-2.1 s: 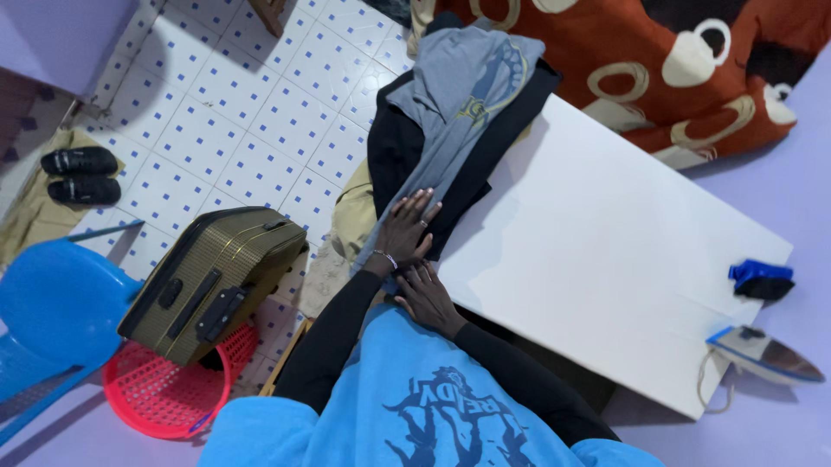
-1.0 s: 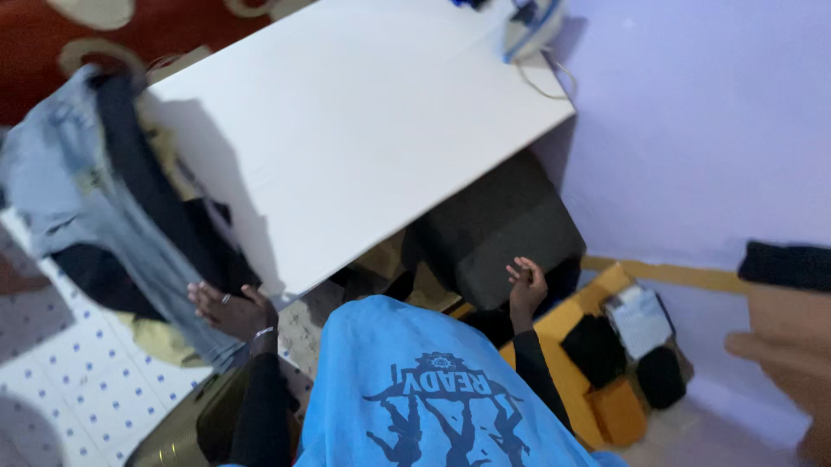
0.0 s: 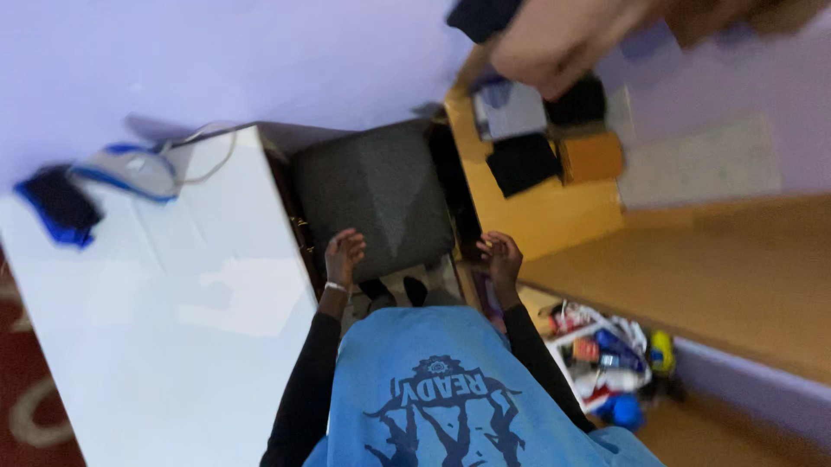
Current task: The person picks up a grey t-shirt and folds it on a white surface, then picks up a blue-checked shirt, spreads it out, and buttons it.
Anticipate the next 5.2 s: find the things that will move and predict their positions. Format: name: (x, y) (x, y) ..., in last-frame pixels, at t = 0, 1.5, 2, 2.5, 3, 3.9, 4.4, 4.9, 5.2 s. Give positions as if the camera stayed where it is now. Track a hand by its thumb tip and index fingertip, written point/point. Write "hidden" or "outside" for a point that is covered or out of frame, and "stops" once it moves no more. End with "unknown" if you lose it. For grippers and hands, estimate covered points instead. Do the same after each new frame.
blue-checked shirt: (509, 110) (417, 132) (402, 145) (413, 233) (431, 243) (403, 229) (363, 260) (271, 313) (239, 321)
left hand: (348, 235)/(353, 230) (374, 147)/(378, 153) (367, 160)/(369, 162) (383, 263)/(384, 253) (380, 253)/(372, 244) (354, 236)/(392, 218) (375, 285)/(355, 251) (302, 321)/(274, 300) (262, 325)/(237, 300)
right hand: (496, 235)/(491, 232) (425, 258)/(420, 255) (426, 258)/(419, 256) (410, 257)/(402, 255) (423, 255)/(425, 247) (400, 286)/(400, 249) (369, 265)/(374, 238) (291, 293)/(303, 269) (271, 290)/(271, 262)

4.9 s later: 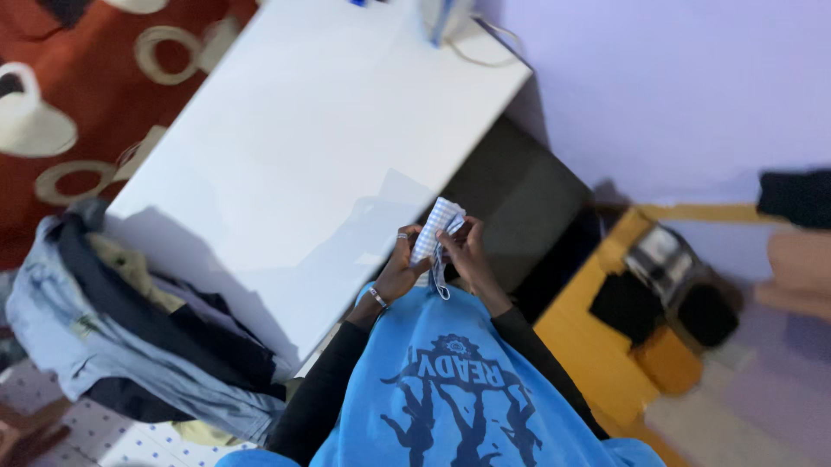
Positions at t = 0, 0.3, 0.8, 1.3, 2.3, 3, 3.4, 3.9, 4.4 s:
blue-checked shirt: (438, 236) (407, 224) (408, 187) (410, 179) (415, 162) (383, 148) (383, 144) (367, 142) (348, 125)
left hand: (433, 261)/(423, 229) (389, 241)/(387, 208) (364, 171)/(360, 155) (386, 186)/(372, 187) (352, 142)/(360, 142) (322, 119)/(306, 127) (349, 141)/(356, 143) (278, 89)/(300, 92) (263, 77)/(277, 81)
right hand: (440, 233)/(456, 221) (416, 220)/(429, 197) (456, 206)/(452, 193) (468, 206)/(466, 195) (460, 202)/(452, 188) (454, 203)/(445, 187) (420, 185)/(419, 175) (420, 192)/(409, 176) (415, 187)/(404, 170)

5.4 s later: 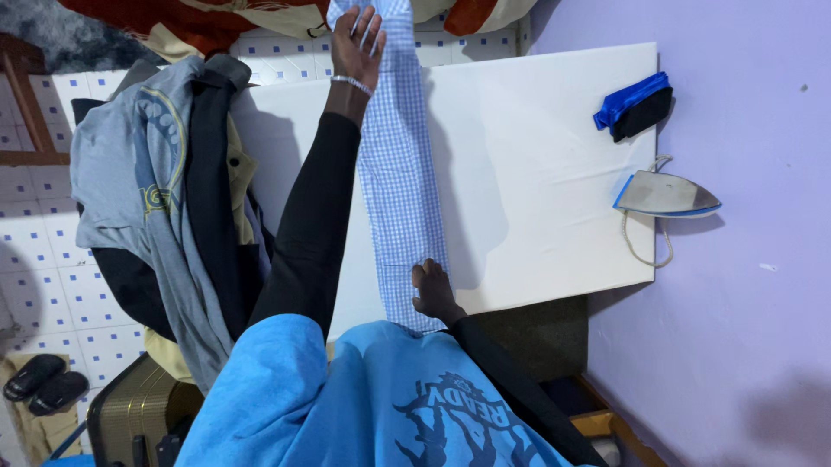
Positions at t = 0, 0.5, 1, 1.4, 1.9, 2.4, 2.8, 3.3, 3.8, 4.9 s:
blue-checked shirt: (397, 169) (402, 191) (409, 208) (413, 217) (417, 237) (418, 228) (417, 225) (418, 228) (417, 227) (403, 211)
left hand: (344, 21)/(355, 16) (383, 207)/(365, 195) (401, 296)/(395, 301) (407, 319)/(401, 322) (404, 339)/(405, 334) (410, 344)/(406, 342) (412, 349)/(404, 349) (408, 345)/(394, 339) (430, 349)/(420, 341) (377, 118)/(371, 128)
right hand: (416, 298)/(418, 282) (417, 302)/(420, 286) (438, 299)/(455, 284) (445, 311)/(459, 307) (453, 345)/(448, 337) (454, 341)/(454, 335) (456, 349)/(459, 344) (466, 355)/(473, 348) (426, 355)/(436, 343) (453, 348)/(456, 345)

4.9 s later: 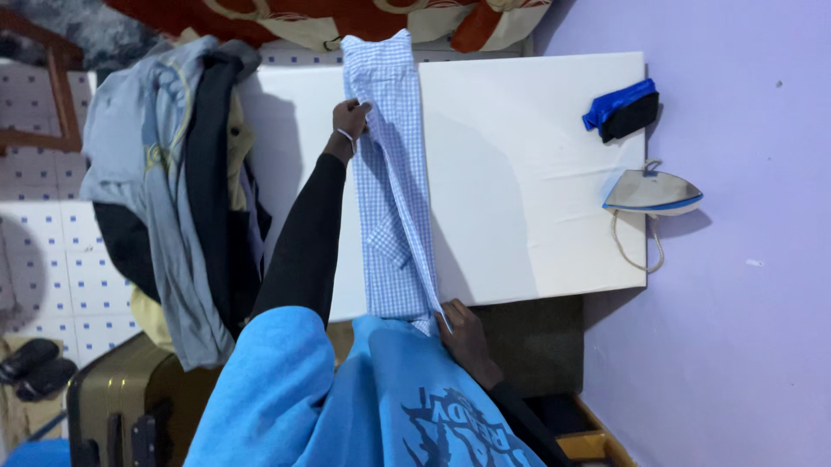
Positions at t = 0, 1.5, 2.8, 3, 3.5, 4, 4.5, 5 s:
blue-checked shirt: (392, 184) (424, 178) (427, 194) (429, 197) (428, 192) (416, 185) (395, 183) (397, 184)
left hand: (372, 102)/(366, 112) (433, 184)/(415, 169) (416, 303)/(412, 301) (418, 299)/(410, 299) (409, 299)/(404, 292) (388, 306)/(387, 289) (329, 316)/(327, 304) (321, 335)/(319, 331)
right hand: (437, 313)/(440, 311) (501, 309)/(503, 307) (417, 311)/(427, 301) (415, 322)/(419, 312) (419, 239)/(420, 238) (388, 132)/(388, 127) (291, 164)/(299, 139) (413, 229)/(420, 220)

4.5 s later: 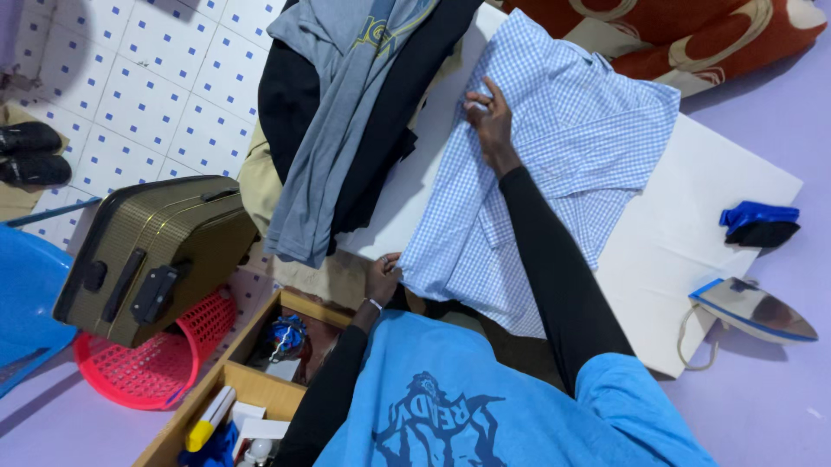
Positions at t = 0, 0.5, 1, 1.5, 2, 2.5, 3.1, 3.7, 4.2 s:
blue-checked shirt: (539, 178) (533, 178) (541, 183) (527, 191) (526, 192) (550, 204) (548, 213) (531, 208) (522, 197)
left hand: (401, 267)/(403, 254) (383, 280)/(381, 276) (434, 285)/(438, 280) (503, 270)/(504, 267) (564, 263)/(553, 272) (452, 247)/(463, 245) (425, 280)/(434, 283) (479, 295)/(478, 287) (473, 275)/(468, 273)
right hand: (469, 104)/(487, 83) (533, 231)/(543, 225) (510, 230)/(519, 230) (658, 319)/(665, 314) (646, 329)/(652, 325) (648, 333)/(649, 332) (599, 327)/(607, 332) (492, 293)/(497, 292) (481, 284)/(485, 286)

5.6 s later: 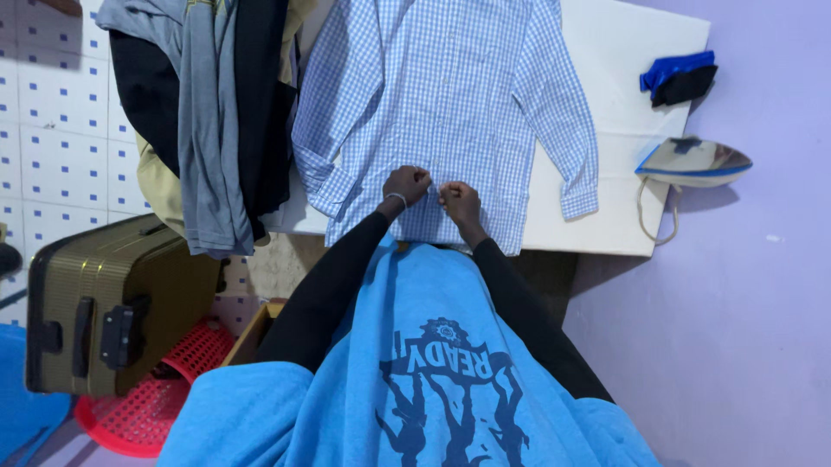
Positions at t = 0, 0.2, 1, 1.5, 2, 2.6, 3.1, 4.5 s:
left hand: (430, 179)/(426, 178) (434, 167)/(429, 170) (438, 156)/(432, 158) (439, 116)/(434, 120) (440, 113)/(436, 119) (440, 80)/(436, 86) (438, 71)/(436, 77) (448, 6)/(442, 12)
right hand: (442, 185)/(441, 190) (442, 163)/(445, 166) (442, 161)/(443, 159) (446, 116)/(449, 120) (448, 120)/(449, 120) (447, 78)/(450, 82) (446, 83)/(446, 85) (457, 16)/(458, 15)

